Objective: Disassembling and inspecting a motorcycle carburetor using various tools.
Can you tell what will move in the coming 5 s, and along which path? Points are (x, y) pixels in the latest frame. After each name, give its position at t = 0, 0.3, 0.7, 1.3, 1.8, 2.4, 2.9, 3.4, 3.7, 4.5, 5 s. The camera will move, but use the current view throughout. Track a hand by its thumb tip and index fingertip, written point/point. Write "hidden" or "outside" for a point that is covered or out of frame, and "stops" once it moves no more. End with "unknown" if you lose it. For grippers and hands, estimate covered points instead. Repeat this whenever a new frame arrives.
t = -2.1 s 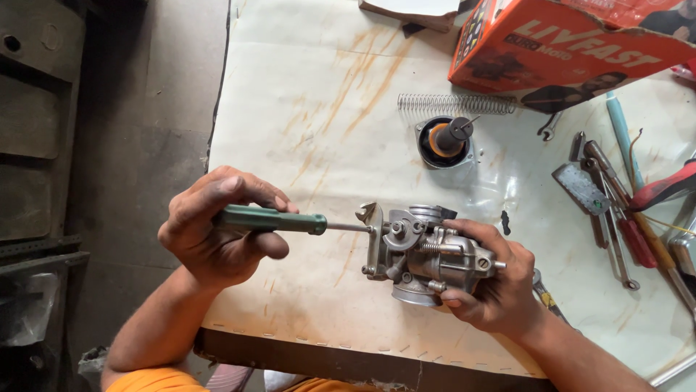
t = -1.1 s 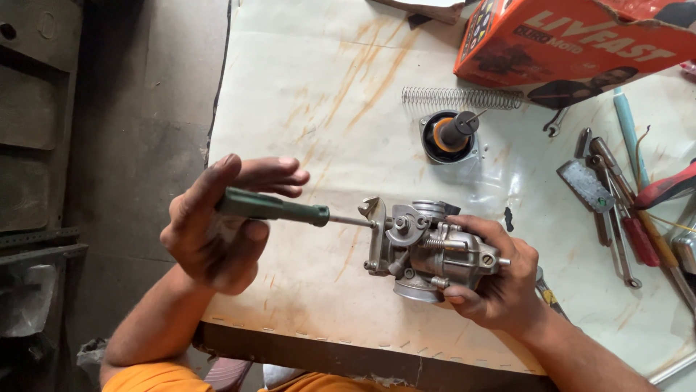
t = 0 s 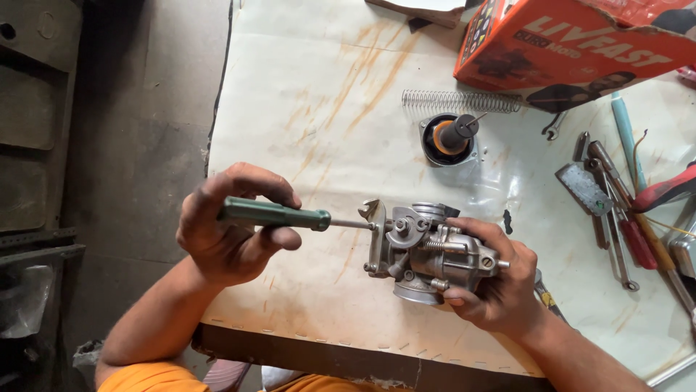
green-handled screwdriver: (299, 219) (273, 215) (212, 225) (206, 236) hidden hidden (267, 210) (278, 203) (289, 208) (336, 308) (336, 308)
metal carburetor body: (435, 254) (434, 255) (434, 254) (434, 253) (434, 251) (435, 250) (436, 249) (445, 248) (485, 243) (473, 205) (464, 218)
small metal screw: (372, 226) (371, 227) (366, 227) (368, 226) (368, 226) (368, 225) (366, 225) (333, 250) (333, 250) (333, 250) hidden
left hand: (292, 244)/(227, 171) (285, 225)/(236, 162) (295, 239)/(234, 165) (302, 234)/(250, 161) (304, 227)/(230, 155) (292, 208)/(252, 156) (292, 176)/(257, 127) (306, 165)/(277, 116) (306, 152)/(282, 98) (326, 262)/(329, 232) (344, 238)/(353, 230)
right hand: (445, 295)/(453, 222) (443, 296)/(453, 223) (443, 293)/(455, 220) (445, 294)/(456, 220) (444, 292)/(454, 220) (445, 291)/(455, 219) (444, 287)/(456, 218) (462, 278)/(470, 215) (529, 264)/(499, 211) (538, 206)/(500, 202) (518, 220)/(489, 210)

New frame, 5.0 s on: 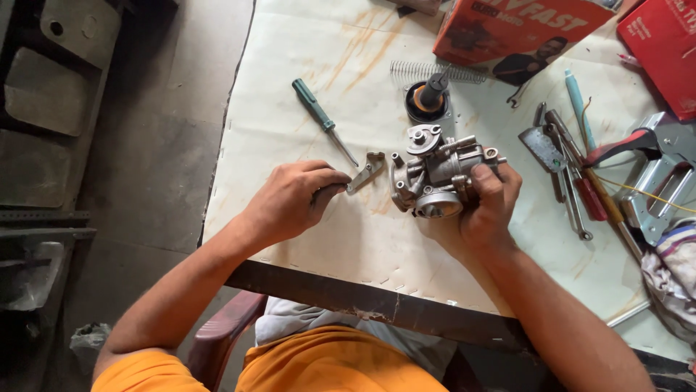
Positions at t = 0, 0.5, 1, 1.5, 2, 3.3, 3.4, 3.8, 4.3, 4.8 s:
metal carburetor body: (439, 174) (433, 175) (431, 175) (433, 174) (437, 171) (513, 129) stops
flat metal cable bracket: (367, 172) (367, 173) (367, 171) (367, 171) (361, 173) (409, 125) (410, 127) (413, 129) stops
left hand: (339, 189)/(346, 183) (346, 196)/(350, 187) (344, 194)/(349, 185) (349, 195)/(351, 185) (343, 194)/(348, 168) (385, 126)/(394, 115) (384, 125)/(395, 113) (386, 124)/(394, 110) (396, 124)/(402, 109) (388, 113)/(402, 92)
right hand: (481, 170)/(460, 169) (468, 173)/(450, 167) (464, 172)/(448, 161) (467, 168)/(451, 166) (474, 166)/(453, 167) (571, 125)/(539, 127) (568, 127)/(536, 129) (567, 124)/(532, 129) (569, 121)/(538, 127) (568, 121)/(539, 125)

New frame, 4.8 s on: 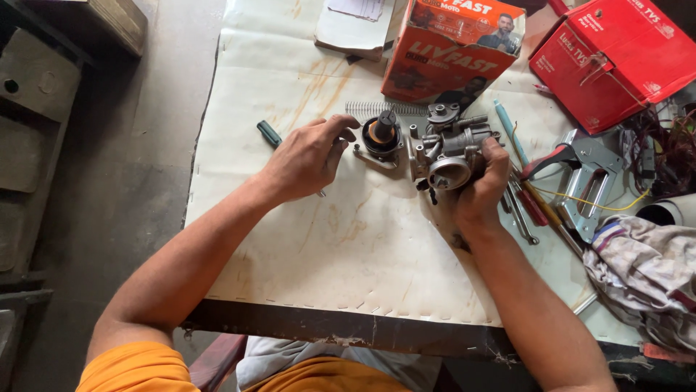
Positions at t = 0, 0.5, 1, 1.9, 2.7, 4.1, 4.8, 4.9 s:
green-handled screwdriver: (277, 143) (277, 143) (264, 167) (269, 163) (260, 152) (303, 172) stops
metal carburetor body: (450, 150) (454, 149) (380, 212) (350, 221) (355, 231) (362, 263) stops
left hand: (344, 145)/(354, 127) (290, 107)/(269, 92) (284, 130)/(277, 121) (291, 127)/(286, 119) (278, 111)/(283, 110) (285, 169)/(306, 153) stops
right hand: (493, 141)/(472, 147) (499, 143)/(476, 144) (426, 202)/(395, 195) (363, 245)/(364, 199) (361, 268)/(372, 202) (377, 296)/(353, 234) stops

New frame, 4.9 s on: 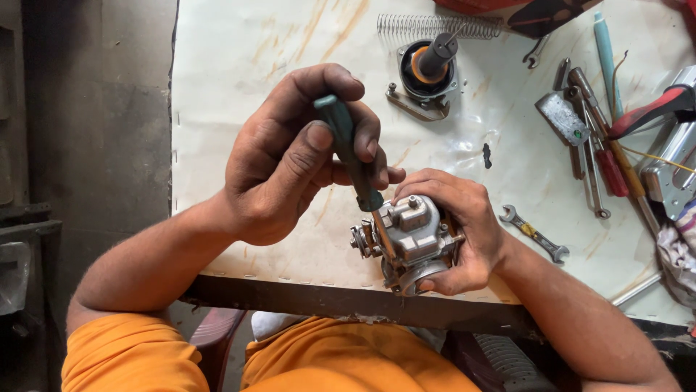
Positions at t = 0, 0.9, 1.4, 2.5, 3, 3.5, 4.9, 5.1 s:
green-handled screwdriver: (360, 182) (374, 181) (367, 188) (325, 123) (334, 135) stops
metal carburetor body: (412, 241) (411, 239) (410, 239) (414, 249) (403, 228) (404, 230) (416, 232) (417, 220)
left hand: (318, 133)/(354, 94) (335, 132)/(377, 86) (344, 161)/(374, 114) (325, 67)/(340, 35) (344, 84)/(328, 39) (566, 173)/(561, 160) (554, 81)/(561, 75) (569, 72)/(588, 65)
right hand: (430, 280)/(400, 200) (431, 278)/(401, 195) (427, 278)/(401, 196) (428, 291)/(415, 208) (411, 281)/(420, 194) (412, 273)/(419, 196) (432, 283)/(430, 184) (441, 241)/(474, 183)

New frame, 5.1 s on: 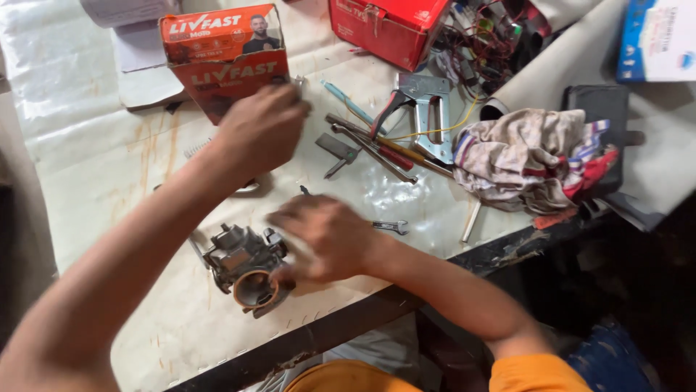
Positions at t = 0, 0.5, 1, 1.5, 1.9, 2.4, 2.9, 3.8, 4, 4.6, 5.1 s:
metal carburetor body: (247, 268) (219, 291) (219, 291) (219, 291) (219, 291) (219, 291) (219, 291) (219, 291) (219, 291) (219, 291) (225, 292)
T-handle wrench with yellow sleeve: (401, 151) (401, 151) (384, 153) (398, 149) (417, 121) (374, 198) (334, 226) (308, 252) (290, 256) (58, 232) (30, 208)
dark steel screwdriver bit: hidden (151, 216) (160, 215) (165, 211) (164, 224) (150, 242) (159, 256) (211, 254) (189, 259) (168, 269) (149, 277)
left hand: (294, 124)/(300, 115) (158, 223)/(149, 208) (161, 224)/(160, 205) (170, 222)/(164, 206) (169, 232)/(163, 219) (154, 248)/(153, 234) (165, 260)/(155, 247) (181, 272)/(173, 257) (180, 276)/(176, 258) (152, 257)/(155, 278) (79, 222)/(127, 246)
right hand: (275, 272)/(272, 220) (426, 190)/(435, 173) (425, 179)/(436, 171) (435, 182)/(438, 187) (414, 191)/(406, 184) (424, 205)/(418, 184) (406, 228)/(381, 207) (427, 237)/(406, 205) (396, 245)/(381, 219) outside (211, 343)/(249, 246)

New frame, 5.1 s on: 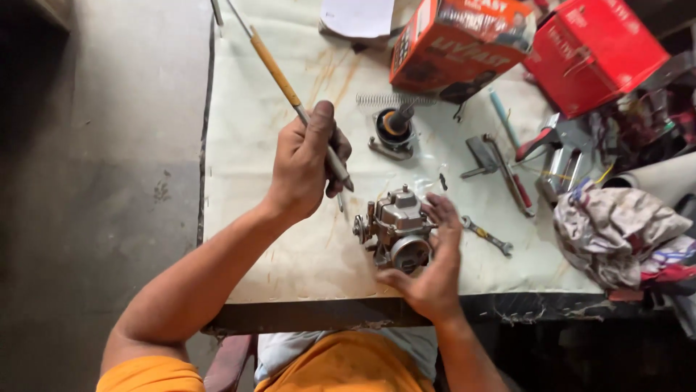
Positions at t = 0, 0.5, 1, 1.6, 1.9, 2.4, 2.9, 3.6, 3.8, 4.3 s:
metal carburetor body: (400, 228) (391, 244) (389, 252) (390, 258) (391, 262) (390, 257) (400, 259) (389, 260) (391, 258) (396, 273)
T-handle wrench with yellow sleeve: (275, 71) (302, 103) (281, 134) (287, 147) (301, 145) (288, 153) (297, 153) (311, 168) (298, 162) (280, 192)
dark steel screwdriver bit: (347, 184) hidden hidden hidden hidden hidden (371, 234) (361, 241) (353, 243) (349, 274)
left hand: (319, 106)/(332, 147) (367, 156)/(356, 181) (370, 196)/(346, 207) (380, 209)/(355, 215) (387, 218)/(361, 220) (383, 218)/(358, 227) (368, 199)/(350, 224) (309, 134)/(281, 138) (268, 77)/(238, 65) (237, 78)/(223, 90)
right hand: (376, 267)/(436, 197) (380, 267)/(402, 208) (395, 279)/(396, 226) (398, 282)/(394, 230) (403, 286)/(391, 233) (392, 282)/(395, 229) (401, 279)/(410, 230) (380, 282)/(405, 238) (380, 279)/(406, 238) (386, 290)/(411, 247)

